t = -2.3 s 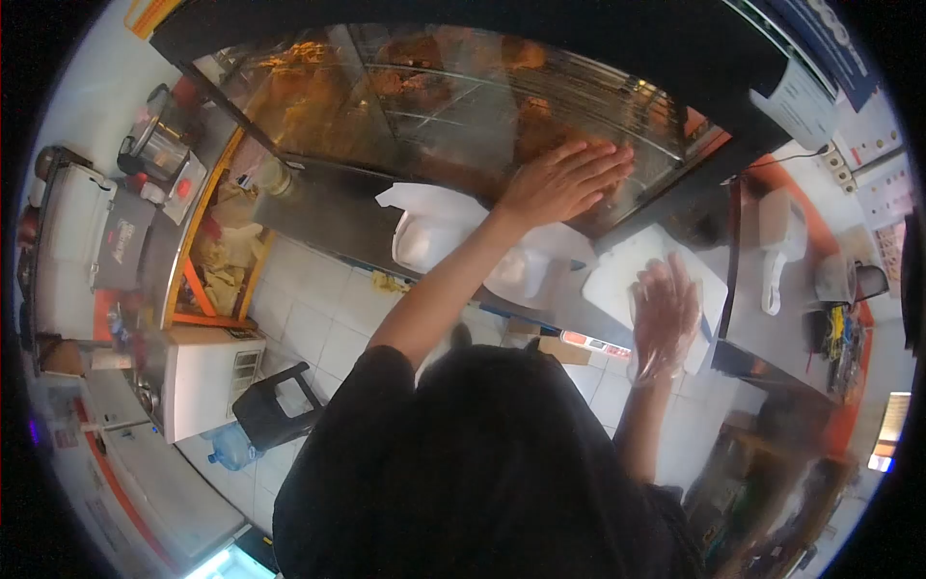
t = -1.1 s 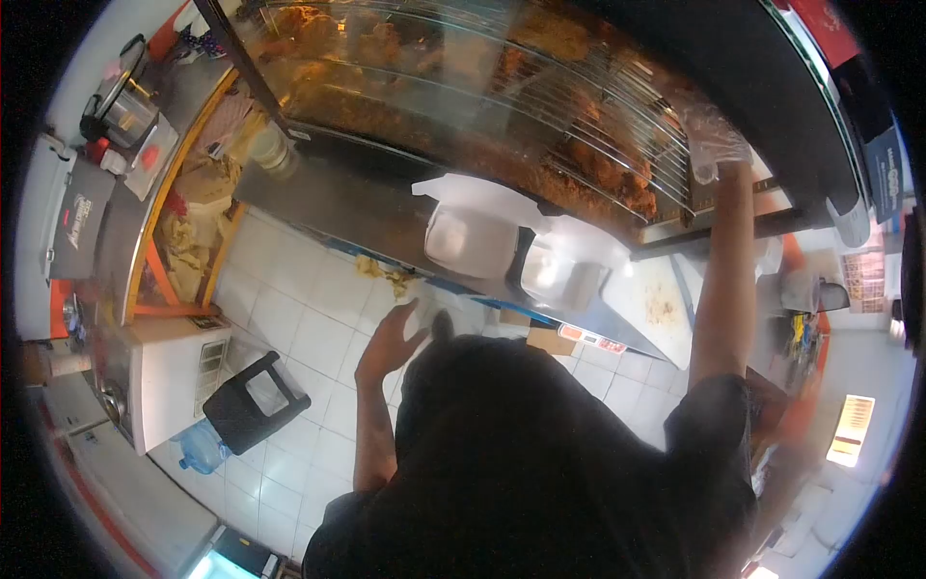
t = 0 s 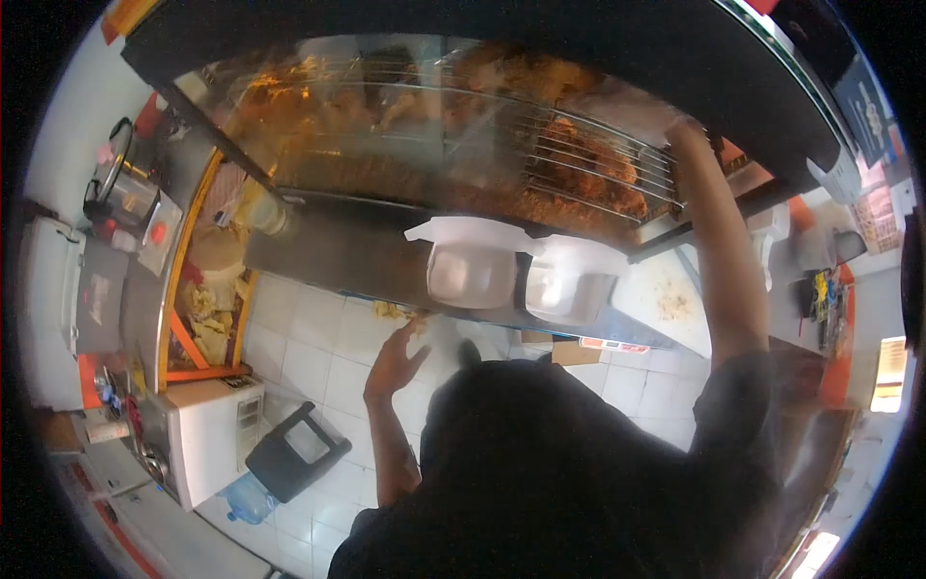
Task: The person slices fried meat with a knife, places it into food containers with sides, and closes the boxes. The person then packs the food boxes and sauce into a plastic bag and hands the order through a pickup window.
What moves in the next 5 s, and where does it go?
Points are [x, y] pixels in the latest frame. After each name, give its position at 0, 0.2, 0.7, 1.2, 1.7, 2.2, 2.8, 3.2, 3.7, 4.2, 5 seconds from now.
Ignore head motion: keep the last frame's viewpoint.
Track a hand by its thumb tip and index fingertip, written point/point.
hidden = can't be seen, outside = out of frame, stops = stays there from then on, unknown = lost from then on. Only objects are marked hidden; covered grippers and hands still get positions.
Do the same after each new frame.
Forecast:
breaded fried cutlet: hidden hidden [645, 133] [676, 294] [678, 288] [670, 286] [642, 288] stops
blue-handled knife: hidden hidden [698, 285] [698, 285] [698, 285] [695, 287] [695, 305] [691, 296] [696, 301] [696, 301] [705, 307]
sliding glass warmer door: [427, 130] [427, 130] [393, 133] [515, 149] hidden hidden hidden hidden hidden hidden hidden
left hand: [427, 346]/[413, 319] [453, 311]/[448, 280] [532, 142]/[511, 95] [658, 193]/[662, 151] [708, 228]/[728, 196] [707, 309]/[713, 291] [711, 279]/[702, 277] [697, 280]/[691, 276] [699, 282]/[694, 281] [705, 278]/[699, 278] [713, 285]/[706, 286]
right hand: [601, 63]/[617, 64] [605, 63]/[621, 68] [670, 176]/[679, 133] [679, 307]/[685, 289] [698, 310]/[701, 285] [715, 314]/[713, 308] [709, 329]/[704, 339] [701, 323]/[699, 332] [707, 327]/[704, 338] [707, 327]/[704, 336] [716, 333]/[714, 341]

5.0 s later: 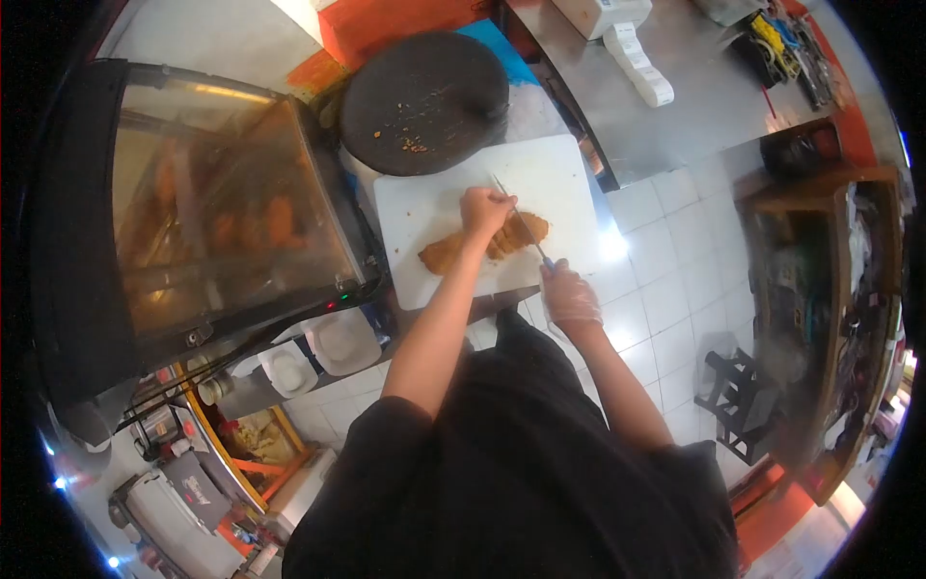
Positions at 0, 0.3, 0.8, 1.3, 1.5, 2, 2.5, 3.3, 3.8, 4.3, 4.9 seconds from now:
blue-handled knife: [527, 230] [524, 224] [533, 221] [500, 259] [504, 251] [455, 268] [444, 256] [447, 279] [457, 247] [456, 244] [464, 239]
left hand: [516, 198]/[506, 205] [513, 195]/[503, 200] [525, 192]/[514, 195] [438, 261]/[424, 234] [440, 272]/[423, 249] [427, 237]/[423, 245] [423, 226]/[421, 235] [421, 247]/[417, 256] [436, 218]/[432, 231] [432, 212]/[429, 223] [445, 209]/[440, 218]
right hand: [548, 271]/[562, 275] [542, 263]/[555, 272] [550, 262]/[564, 266] [530, 300]/[544, 301] [527, 301]/[537, 294] [483, 296]/[497, 291] [469, 293]/[491, 287] [474, 309]/[492, 308] [494, 280]/[502, 280] [493, 278]/[498, 274] [488, 269]/[505, 271]

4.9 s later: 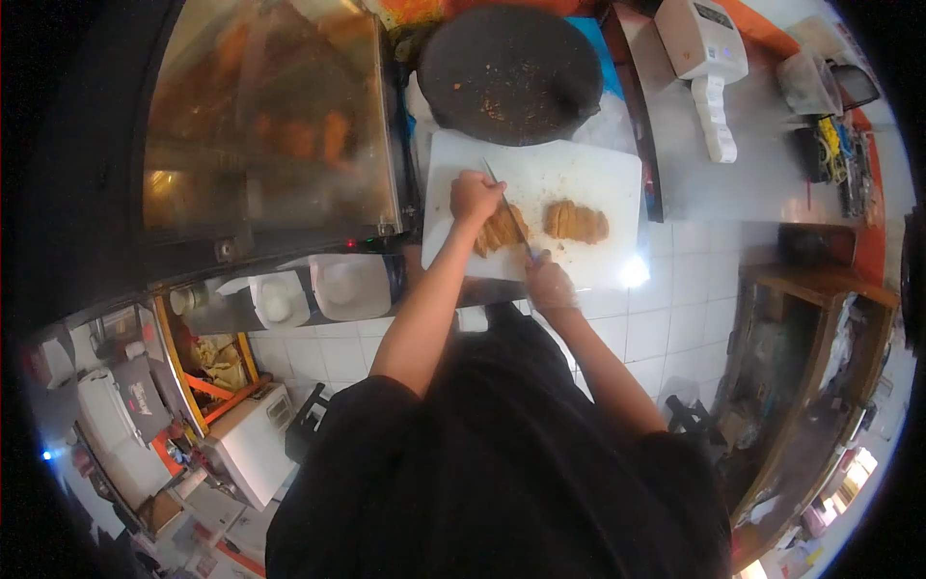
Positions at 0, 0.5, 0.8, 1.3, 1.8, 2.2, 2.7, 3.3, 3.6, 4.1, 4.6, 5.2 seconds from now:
breaded fried cutlet: [501, 230] [501, 230] [490, 231] [497, 238] [360, 269] [370, 278] stops
breaded fried cutlet: [576, 221] [576, 221] [576, 221] [576, 221] [576, 221] [569, 225] [565, 229] [365, 284] [289, 308] [298, 305] stops
blue-handled knife: [514, 220] [519, 185] [511, 169] stops
left hand: [504, 184]/[495, 191] [474, 219]/[469, 216] [431, 324]/[431, 310] [345, 367]/[342, 353] [314, 375]/[311, 361] [338, 366]/[336, 353] [326, 372]/[321, 359] [296, 403]/[292, 392] [305, 408]/[297, 387] [486, 406]/[495, 370] [581, 176]/[601, 127] [320, 335]/[308, 325]
right hand: [530, 257]/[542, 264] [559, 211]/[567, 212] [484, 243]/[489, 220] [469, 254]/[466, 246] [351, 313]/[341, 302] [563, 220]/[596, 209] [546, 231]/[544, 223] [278, 332]/[274, 324] [282, 359]/[281, 344] [552, 267]/[582, 241] [540, 334]/[570, 283] [444, 158]/[436, 147]

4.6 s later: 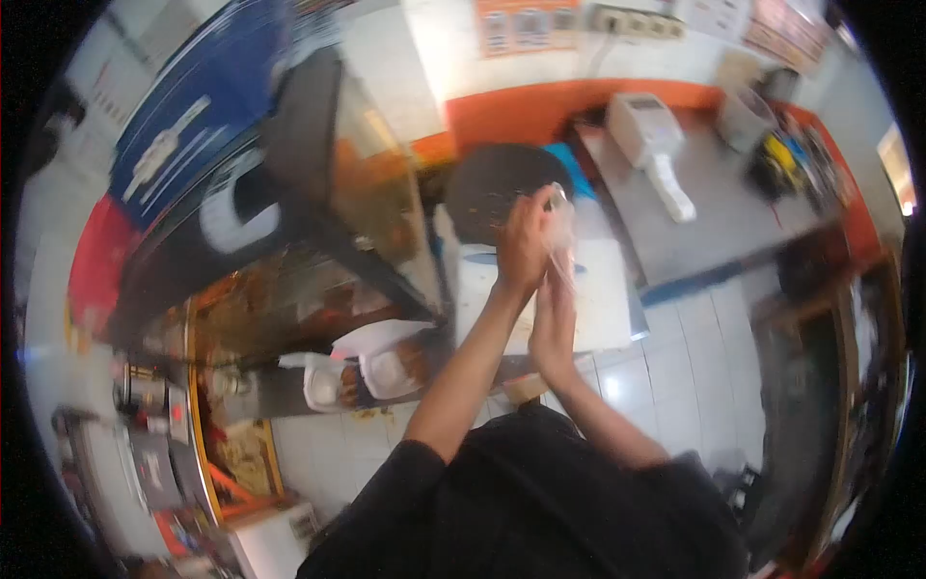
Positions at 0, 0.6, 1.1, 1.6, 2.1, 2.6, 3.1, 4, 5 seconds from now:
breaded fried cutlet: [414, 362] [414, 362] [414, 362] [433, 369] [555, 367] [734, 269] [760, 207] [754, 188] [754, 188]
white takeaway box with rice: [330, 382] [330, 382] [335, 380] [340, 388] [479, 327] [627, 252] [718, 198] [720, 187] [720, 187]
white takeaway box with rice: [391, 362] [391, 362] [396, 361] [414, 369] [531, 375] [722, 263] [754, 200] [749, 187] [749, 187]
printed order slip: [239, 203] [239, 203] [239, 203] [580, 330] [831, 347] [827, 237] [764, 211] stops
left hand: [547, 221]/[548, 189] [371, 398]/[361, 390] [367, 368]/[359, 361] [379, 377]/[376, 380] [490, 406]/[477, 396] [707, 260]/[697, 261] [742, 190]/[735, 190] [771, 197]/[764, 193] [783, 135]/[775, 128]
right hand: [540, 305]/[551, 272] [469, 258]/[463, 251] [227, 265]/[237, 241] [590, 359]/[598, 299] [826, 374]/[850, 329] [831, 255]/[836, 230] [770, 218]/[768, 215] [756, 122]/[753, 119] [780, 115]/[777, 116]

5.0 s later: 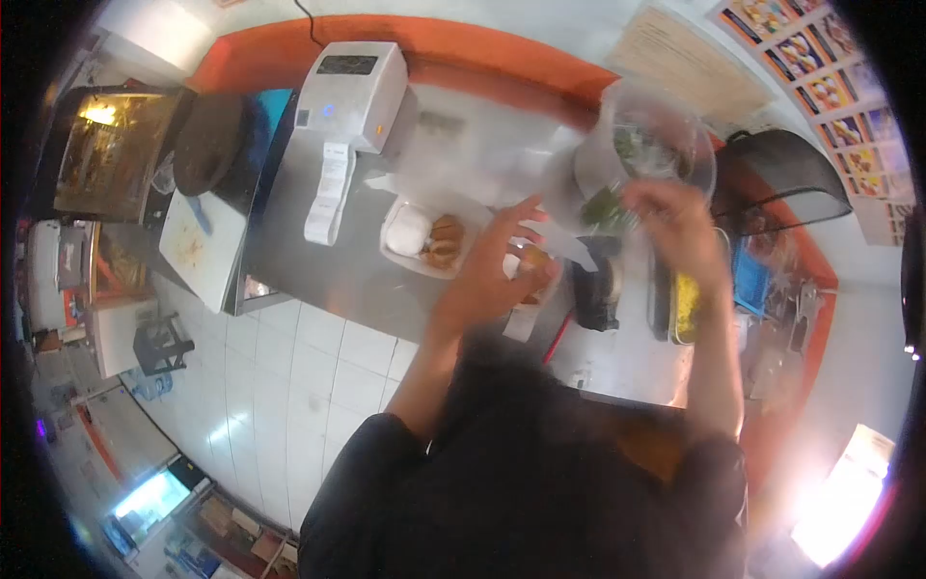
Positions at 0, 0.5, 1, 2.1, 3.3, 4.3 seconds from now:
small packet of greens: [603, 207] [397, 223] [412, 207] stops
small packet of greens: [616, 213] [501, 254] [478, 238] stops
serving spoon: hidden hidden [718, 309] [701, 309] [691, 322] [548, 275]
left hand: [551, 254]/[547, 218] [405, 224]/[405, 208] [542, 322]/[535, 321] [678, 340]/[673, 306] [681, 344]/[671, 305] [506, 390]/[499, 364]
right hand: [629, 204]/[624, 196] [510, 259]/[501, 249] [708, 317]/[710, 310] [693, 329]/[697, 318] [698, 338]/[693, 331] [566, 307]/[564, 294]

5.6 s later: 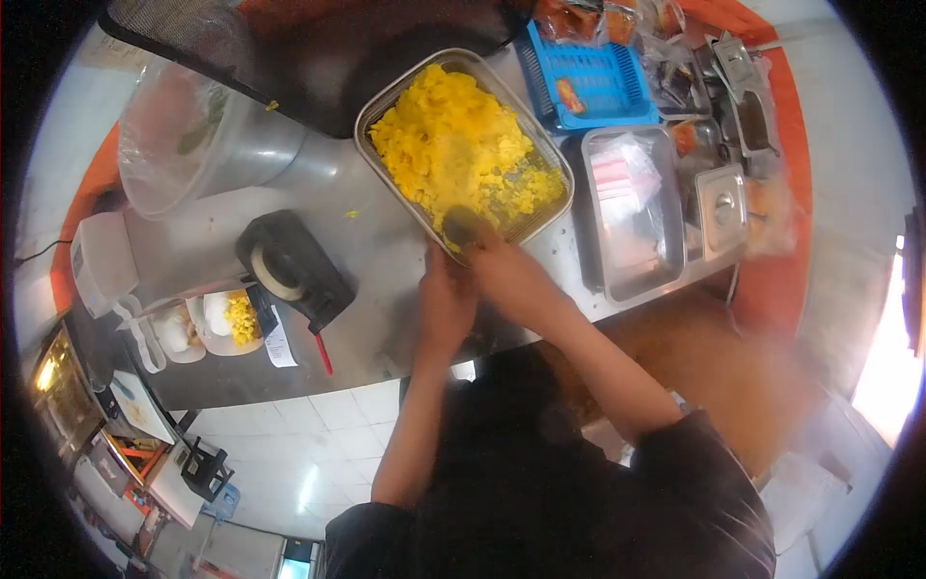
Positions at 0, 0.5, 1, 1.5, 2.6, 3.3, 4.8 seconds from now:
serving spoon: [462, 226] [423, 248] [115, 465] [129, 396] [495, 190] [804, 195] [703, 389]
black mesh food cover: [311, 58] [311, 58] [311, 58] [311, 58] [311, 58] [311, 58] [525, 65]
left hand: [466, 273]/[433, 223] [455, 289]/[417, 238] [362, 415]/[352, 377] [275, 442]/[265, 421] [467, 342]/[465, 300] [470, 336]/[463, 296] [506, 486]/[650, 432]
right hand: [482, 269]/[471, 254] [520, 225]/[513, 219] [316, 330]/[308, 312] [186, 350]/[181, 339] [548, 209]/[528, 197] [721, 242]/[717, 223] [512, 281]/[535, 230]

